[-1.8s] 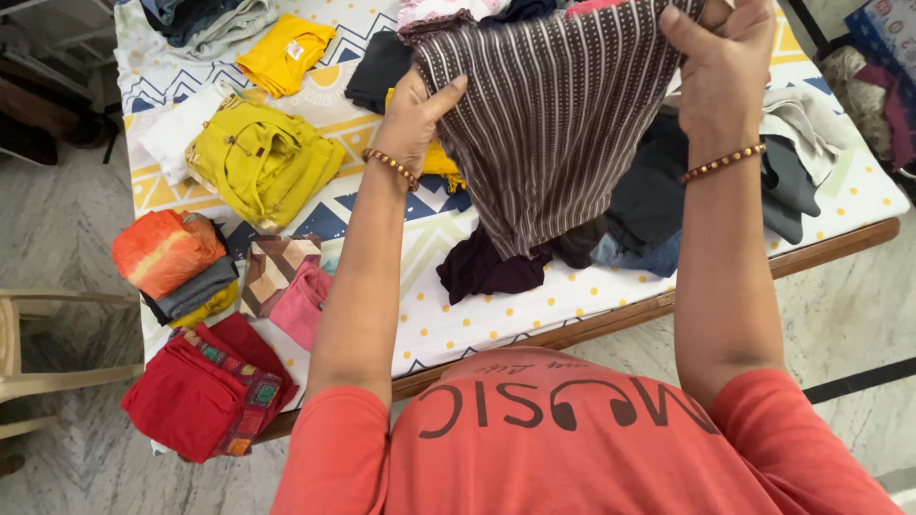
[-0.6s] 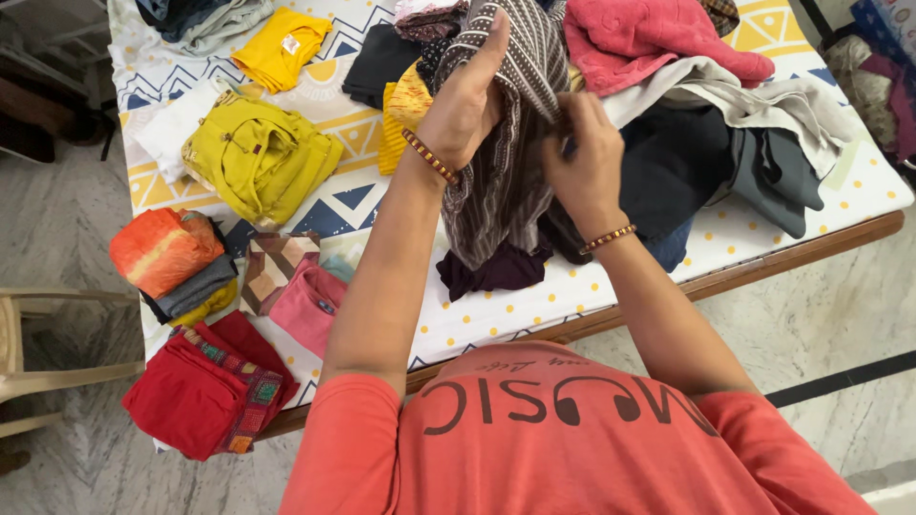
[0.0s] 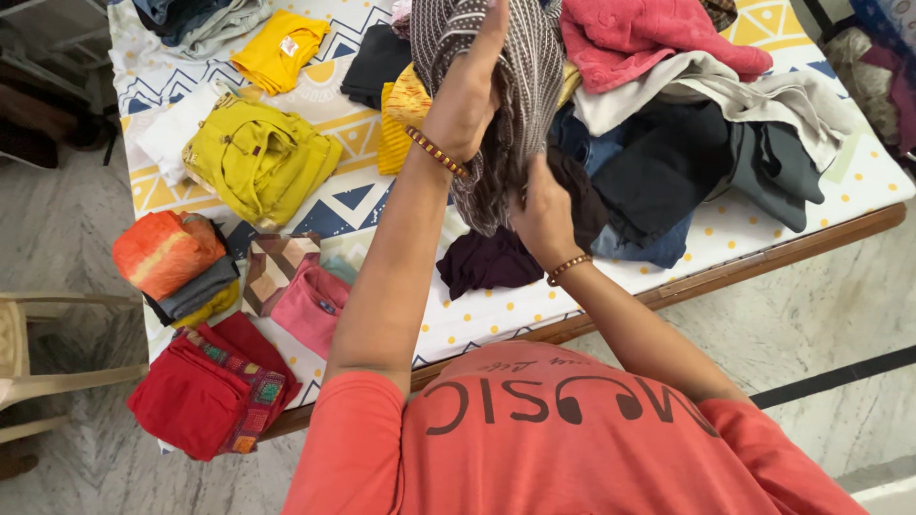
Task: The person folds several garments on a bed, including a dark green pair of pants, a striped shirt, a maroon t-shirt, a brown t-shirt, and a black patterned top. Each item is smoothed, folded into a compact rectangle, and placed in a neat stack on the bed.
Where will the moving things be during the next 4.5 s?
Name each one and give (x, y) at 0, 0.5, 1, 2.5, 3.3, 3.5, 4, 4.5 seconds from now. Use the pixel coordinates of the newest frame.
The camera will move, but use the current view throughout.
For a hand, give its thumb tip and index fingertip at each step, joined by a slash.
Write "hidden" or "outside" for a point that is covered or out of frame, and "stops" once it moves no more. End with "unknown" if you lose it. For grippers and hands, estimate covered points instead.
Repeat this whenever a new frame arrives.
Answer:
brown and white striped pants: (508, 107) (492, 87) (570, 114) (486, 202) (324, 256) (238, 179) (356, 258) (409, 279)
left hand: (496, 37)/(514, 11) (555, 92)/(557, 47) (571, 170)/(574, 155) (375, 226)/(410, 205) (204, 233)/(222, 214) (118, 155)/(129, 157) (361, 329)/(365, 332) (442, 381)/(447, 378)
right hand: (512, 189)/(526, 160) (527, 150)/(540, 117) (621, 92)/(586, 74) (572, 95)/(548, 105) (344, 145)/(354, 149) (245, 61)/(246, 48) (439, 258)/(436, 250) (514, 308)/(510, 297)

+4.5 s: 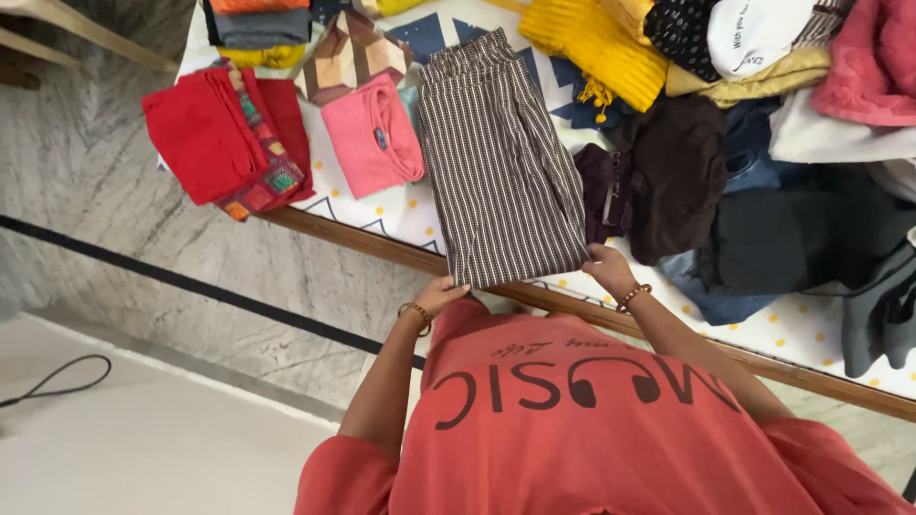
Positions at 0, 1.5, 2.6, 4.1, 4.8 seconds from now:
brown and white striped pants: (498, 169) (507, 173) (508, 159) (518, 176) (513, 171)
left hand: (470, 286)/(474, 285) (495, 307)/(482, 266) (463, 198)/(457, 198) (485, 253)/(494, 237) (449, 160)/(440, 162)
right hand: (580, 263)/(583, 250) (584, 278)/(573, 251) (568, 153)/(565, 153) (561, 227)/(541, 217) (543, 135)/(548, 107)

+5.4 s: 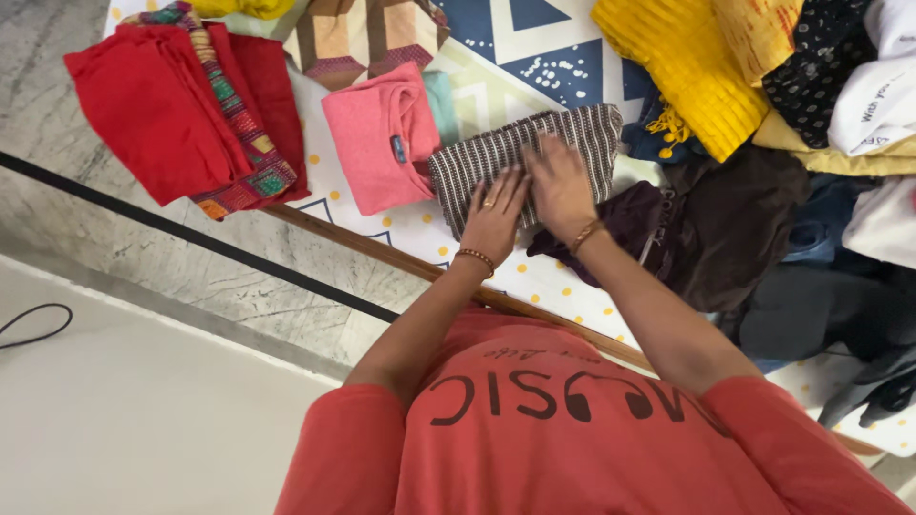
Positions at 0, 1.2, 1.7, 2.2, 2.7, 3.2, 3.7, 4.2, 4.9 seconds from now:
brown and white striped pants: (522, 164) (523, 191) (518, 206) stops
maroon underwear: (615, 232) (597, 239) (636, 264) (678, 285) (649, 247) (671, 189) (691, 233) (771, 251) (872, 337)
left hand: (513, 211)/(517, 174) (551, 278)/(562, 242) (597, 308)/(607, 275) (649, 319)/(654, 257) (652, 167)/(680, 172) (745, 80)/(800, 75) (774, 151)/(822, 47) outside (873, 247)/outside
right hand: (534, 184)/(534, 143) (600, 256)/(619, 243) (614, 288)/(627, 270) (696, 261)/(703, 252) (702, 277)/(758, 223) (641, 227)/(735, 193) (796, 201)/(817, 185) (815, 220)/(846, 202) outside

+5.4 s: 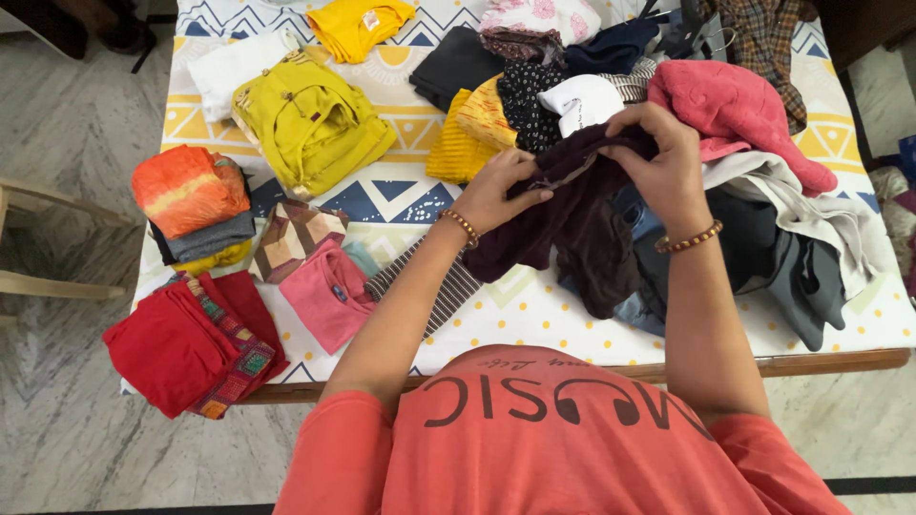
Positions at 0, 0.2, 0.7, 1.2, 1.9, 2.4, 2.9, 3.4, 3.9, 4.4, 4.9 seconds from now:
maroon underwear: (558, 193) (556, 199) (563, 196) (561, 198) (521, 192) (532, 194) (542, 176) (528, 199) (506, 199) (461, 216) (436, 263)
left hand: (548, 195)/(541, 169) (535, 181)/(522, 164) (527, 182)/(546, 156) (525, 189)/(532, 151) (544, 153)/(507, 112) (520, 179)/(566, 126) (499, 146)/(473, 98) (472, 139)/(480, 134) (467, 168)/(448, 136) (418, 189)/(410, 177) (400, 279)/(401, 261)
right hand: (604, 152)/(614, 130) (620, 162)/(629, 143) (647, 138)/(659, 121) (654, 133)/(662, 120) (542, 227)/(530, 212) (556, 186)/(574, 139) (565, 178)/(564, 147) (598, 128)/(578, 130) (562, 192)/(553, 177) (505, 206)/(505, 172) (477, 282)/(470, 257)

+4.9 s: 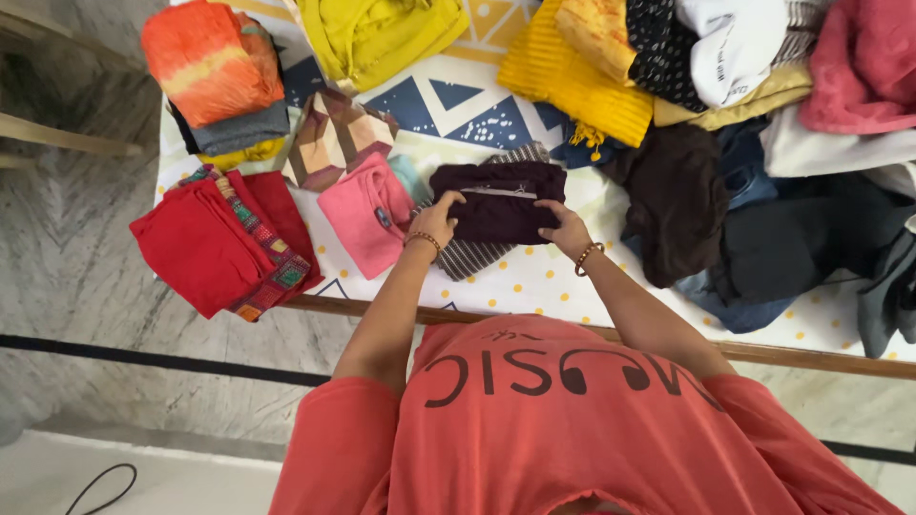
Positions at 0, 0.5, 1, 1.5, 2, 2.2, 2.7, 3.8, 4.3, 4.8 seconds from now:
brown and white striped pants: (475, 250) (475, 250) (475, 250) (475, 250) (475, 250) (475, 250) (475, 250) (478, 185) (562, 215) (642, 248)
maroon underwear: (498, 202) (492, 198) (489, 197) (494, 190) (480, 173) (451, 161) (361, 133) (338, 127) (394, 167) (394, 167)
dark brown underwear with lettered waistband: (676, 200) (676, 200) (676, 200) (676, 200) (676, 200) (676, 200) (676, 200) (676, 200) (713, 197) (707, 201)
left hand: (455, 217)/(458, 195) (449, 201)/(455, 182) (458, 206)/(452, 202) (489, 214)/(495, 220) (481, 180)/(480, 180) (462, 163)/(480, 165) (348, 137)/(373, 128) (395, 157)/(341, 133) (597, 209)/(573, 167) (647, 241)/(631, 212)
right hand: (541, 229)/(538, 199) (537, 222)/(542, 188) (501, 246)/(500, 200) (507, 221)/(504, 202) (512, 214)/(496, 179) (497, 198)/(483, 172) (431, 197)/(416, 160) (506, 199)/(504, 168) (687, 244)/(709, 222) (720, 253)/(737, 235)

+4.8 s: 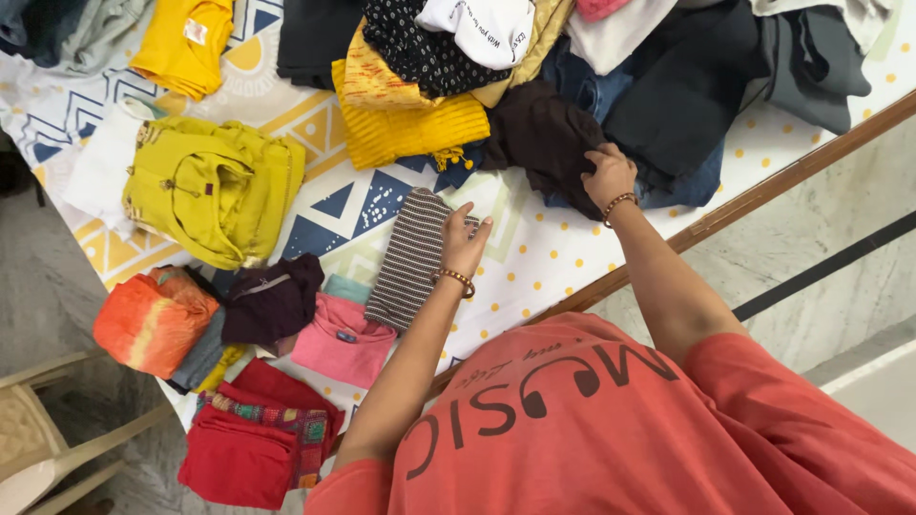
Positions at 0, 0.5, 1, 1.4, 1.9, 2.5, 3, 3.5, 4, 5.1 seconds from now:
brown and white striped pants: (415, 260) (408, 295) stops
dark brown underwear with lettered waistband: (548, 143) (546, 155) (492, 167) (461, 148) (502, 158) (509, 189) (520, 202) (537, 195) (532, 209) (530, 154)
left hand: (490, 221)/(470, 204) (508, 218)/(495, 202) (507, 195)/(486, 162) (427, 135)/(446, 115) (451, 152)/(381, 95) (479, 129)/(483, 101) (432, 159)/(432, 109) (518, 158)/(525, 116) (489, 169)/(479, 186) (501, 175)/(474, 89)
right hand: (581, 180)/(584, 157) (563, 185)/(563, 173) (522, 128)/(509, 100) (487, 186)/(493, 113) (544, 100)/(537, 91) (539, 170)/(546, 70) (558, 153)/(561, 125) (556, 149)/(559, 121) (639, 118)/(644, 98) (591, 123)/(599, 113)

